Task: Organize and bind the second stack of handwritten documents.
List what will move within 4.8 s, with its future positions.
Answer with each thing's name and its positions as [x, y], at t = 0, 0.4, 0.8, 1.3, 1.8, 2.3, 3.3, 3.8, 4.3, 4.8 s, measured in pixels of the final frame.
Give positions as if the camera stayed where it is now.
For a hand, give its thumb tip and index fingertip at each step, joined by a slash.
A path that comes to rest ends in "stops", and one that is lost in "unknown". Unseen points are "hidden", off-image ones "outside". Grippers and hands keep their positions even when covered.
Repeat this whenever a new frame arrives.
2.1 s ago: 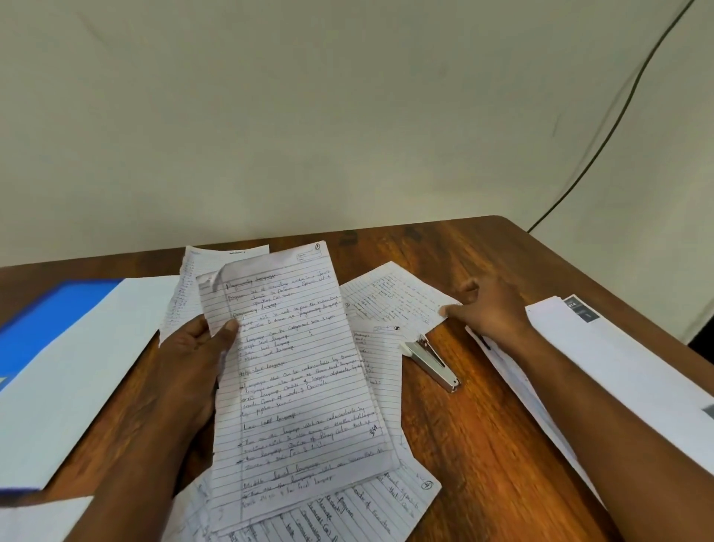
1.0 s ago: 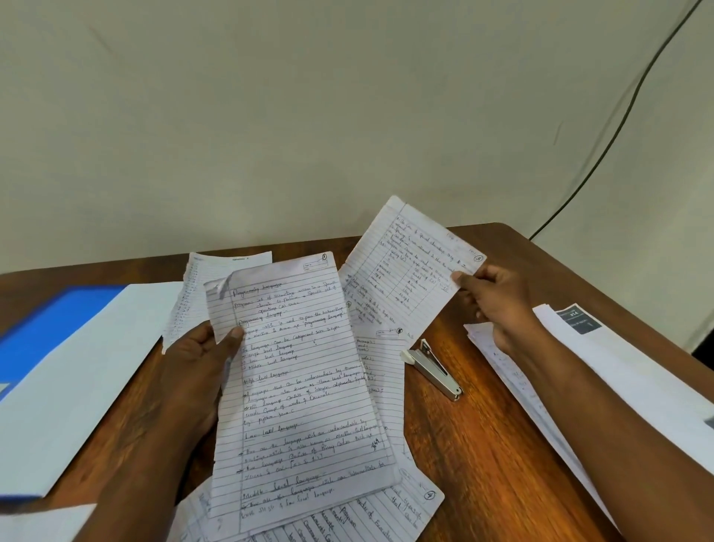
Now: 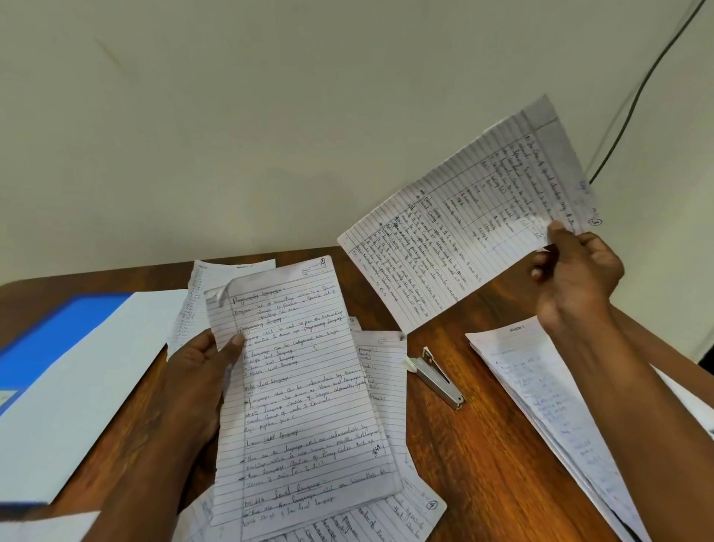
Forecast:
stack of handwritten lined pages: [297, 388] [299, 386] [289, 393] [279, 373] [242, 372] [331, 407] [338, 411] [340, 411] [342, 408] [346, 405]
handwritten sheet with a short list: [469, 218] [463, 279] [428, 386] [425, 390] [419, 389] [420, 401] [419, 409] hidden hidden hidden
left hand: [242, 336]/[244, 324] [241, 335]/[241, 323] [243, 337]/[243, 325] [223, 333]/[228, 315] [230, 328]/[238, 321] [283, 346]/[283, 332] [284, 349]/[288, 330] [285, 349]/[289, 330] [285, 345]/[286, 329] [294, 347]/[289, 327]
right hand: [549, 227]/[555, 235] [522, 241]/[522, 242] [428, 290]/[429, 291] [428, 299]/[427, 301] [428, 299]/[427, 302] [398, 307]/[395, 312] [391, 307]/[379, 306] [391, 305]/[374, 308] [379, 319]/[364, 317] [375, 328]/[363, 322]

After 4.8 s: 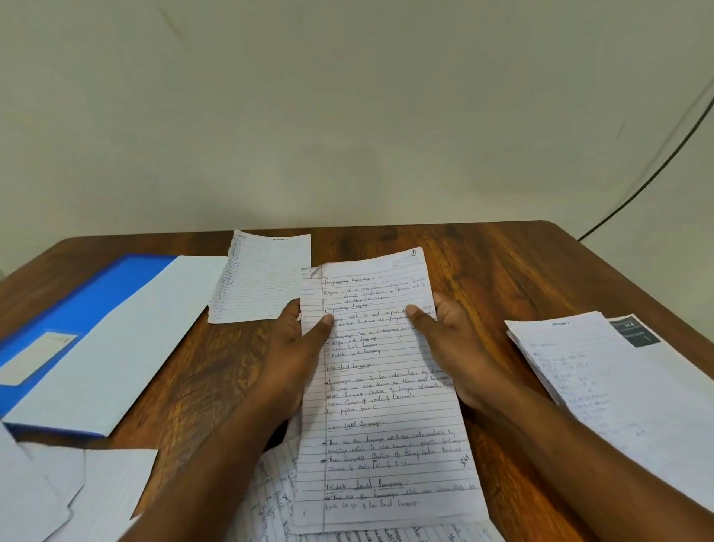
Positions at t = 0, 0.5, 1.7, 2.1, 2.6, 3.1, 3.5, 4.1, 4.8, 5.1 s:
stack of handwritten lined pages: [377, 380] [381, 365] [280, 317] [274, 314] [280, 315] [278, 338] [281, 341] [279, 345] [287, 351] [289, 352]
handwritten sheet with box diagrams: [277, 508] [277, 508] [277, 508] [304, 531] [295, 523] [333, 480] [345, 471] [354, 469] [363, 456] [363, 448]
left hand: [329, 319]/[326, 300] [342, 330]/[343, 306] [247, 293]/[239, 276] [239, 300]/[236, 279] [240, 297]/[236, 275] [249, 312]/[249, 292] [249, 315]/[252, 299] [248, 317]/[252, 302] [258, 323]/[262, 305] [261, 322]/[265, 304]
right hand: [412, 309]/[400, 301] [420, 301]/[409, 291] [409, 375]/[408, 356] [388, 406]/[388, 382] [394, 416]/[389, 393] [403, 381]/[401, 343] [425, 386]/[412, 341] [439, 379]/[418, 327] [428, 374]/[411, 322] [416, 341]/[419, 334]

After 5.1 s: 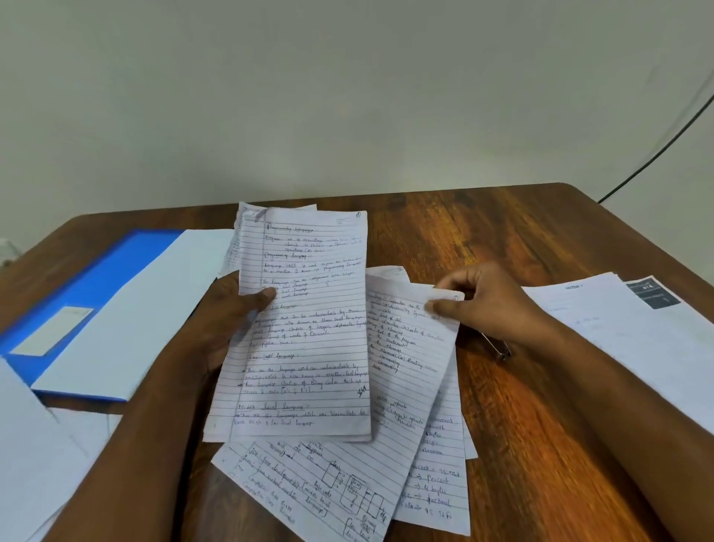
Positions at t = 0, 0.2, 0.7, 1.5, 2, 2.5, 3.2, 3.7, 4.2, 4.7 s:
stack of handwritten lined pages: [300, 321] [307, 322] [343, 338] [370, 344] [384, 347] [377, 335] [383, 337] [387, 334] [388, 335] [265, 280]
handwritten sheet with box diagrams: [374, 402] [384, 373] [431, 345] [450, 356] [459, 382] hidden hidden hidden hidden hidden
left hand: [271, 292]/[275, 275] [275, 290]/[277, 270] [312, 303]/[320, 279] [335, 301]/[341, 282] [339, 294]/[345, 279] [325, 287]/[325, 279] [333, 290]/[338, 270] [334, 288]/[338, 270] [339, 296]/[339, 269] [226, 263]/[230, 243]
right hand: [426, 307]/[429, 300] [441, 272]/[443, 273] [465, 242]/[460, 241] [462, 242]/[438, 253] [504, 223]/[428, 235] [454, 259]/[433, 271] [450, 264]/[428, 277] [434, 270]/[417, 267] [430, 272]/[417, 265] [477, 253]/[476, 250]

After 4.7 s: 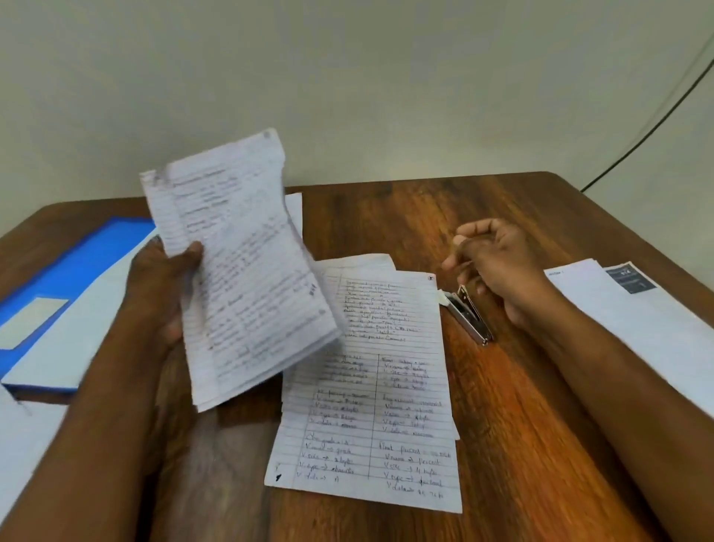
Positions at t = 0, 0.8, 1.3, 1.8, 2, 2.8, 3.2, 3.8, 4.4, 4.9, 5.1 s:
stack of handwritten lined pages: [245, 268] [193, 260] [198, 264] [222, 278] [227, 280] [272, 291] [311, 314] [346, 325] [358, 331] [355, 320] [356, 318]
handwritten sheet with two columns: [368, 380] [347, 405] [341, 415] [347, 416] [341, 418] [364, 376] [396, 352] [433, 350] [443, 347] hidden hidden
left hand: [203, 251]/[207, 230] [143, 251]/[146, 233] [152, 254]/[155, 235] [175, 258]/[181, 241] [181, 259]/[188, 241] [230, 264]/[238, 248] [273, 274]/[278, 254] [307, 283]/[312, 261] [319, 288]/[321, 266] [310, 281]/[311, 257] [311, 281]/[312, 258]
right hand: [459, 239]/[458, 235] [314, 397]/[317, 326] [330, 357]/[327, 302] [362, 331]/[365, 268] [366, 326]/[365, 269] [395, 264]/[389, 259] [420, 239]/[414, 237] [424, 235]/[415, 231] [424, 228]/[411, 230] [420, 242]/[404, 238] [421, 240]/[397, 243]

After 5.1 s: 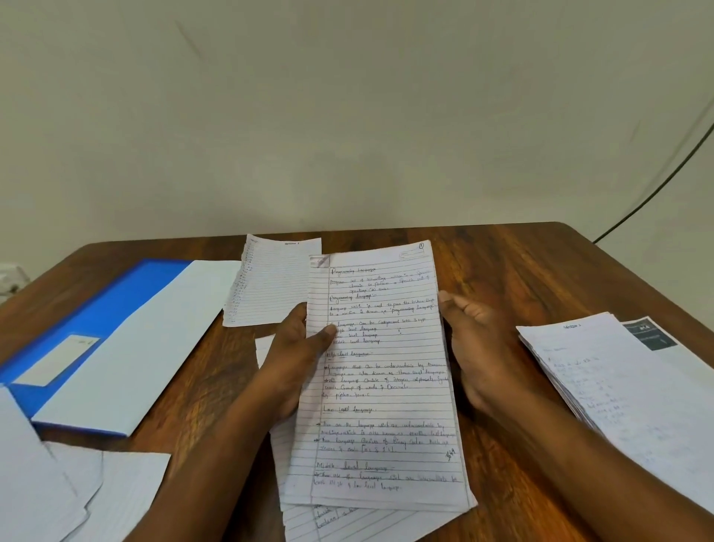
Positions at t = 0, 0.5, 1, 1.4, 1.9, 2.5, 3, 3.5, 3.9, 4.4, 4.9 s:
stack of handwritten lined pages: [376, 369] [380, 366] [382, 366] [292, 324] [275, 340] [274, 341] [280, 346] [293, 365] [303, 391] [314, 388] [330, 380]
handwritten sheet with a table: [281, 441] [281, 441] [281, 441] [345, 444] [362, 429] [345, 436] [342, 436] [364, 433] [369, 429] [371, 421] [397, 400]
left hand: [332, 329]/[334, 307] [335, 331]/[336, 306] [339, 334]/[341, 309] [252, 302]/[251, 287] [229, 318]/[231, 301] [231, 315]/[231, 300] [238, 314]/[237, 298] [264, 328]/[264, 309] [279, 340]/[282, 318] [286, 347]/[287, 321] [296, 346]/[308, 321]
right hand: [440, 295]/[417, 296] [425, 312]/[410, 302] [426, 311]/[413, 310] [371, 371]/[363, 355] [368, 382]/[390, 369] [372, 402]/[386, 338] [371, 398]/[387, 348] [394, 368]/[402, 337] [396, 370]/[397, 319] [402, 358]/[407, 311] [422, 313]/[415, 304]

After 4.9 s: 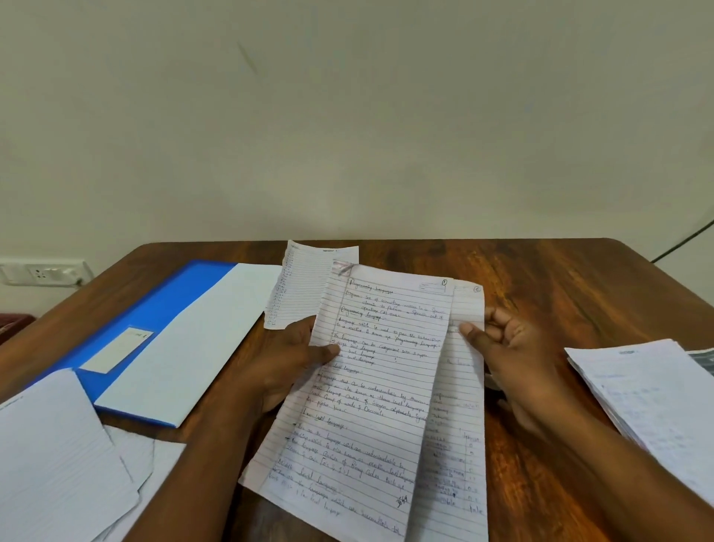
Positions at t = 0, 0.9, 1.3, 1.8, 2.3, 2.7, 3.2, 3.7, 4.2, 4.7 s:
stack of handwritten lined pages: [366, 388] [426, 388] [430, 381] [418, 368] [424, 367] [459, 334] [485, 323] [496, 318] [495, 314] [441, 362]
left hand: [334, 351]/[346, 327] [386, 343]/[378, 318] [409, 353]/[400, 332] [386, 342]/[383, 320] [395, 349]/[392, 330] [402, 383]/[415, 362] [422, 408]/[402, 299] [411, 387]/[402, 319] [404, 378]/[395, 312] [363, 312]/[361, 299]
right hand: [464, 326]/[457, 317] [465, 322]/[468, 300] [471, 315]/[474, 294] [447, 333]/[448, 308] [453, 332]/[452, 310] [493, 309]/[497, 290] [523, 301]/[529, 283] [530, 300]/[537, 282] [528, 299]/[535, 281] [467, 330]/[459, 305]

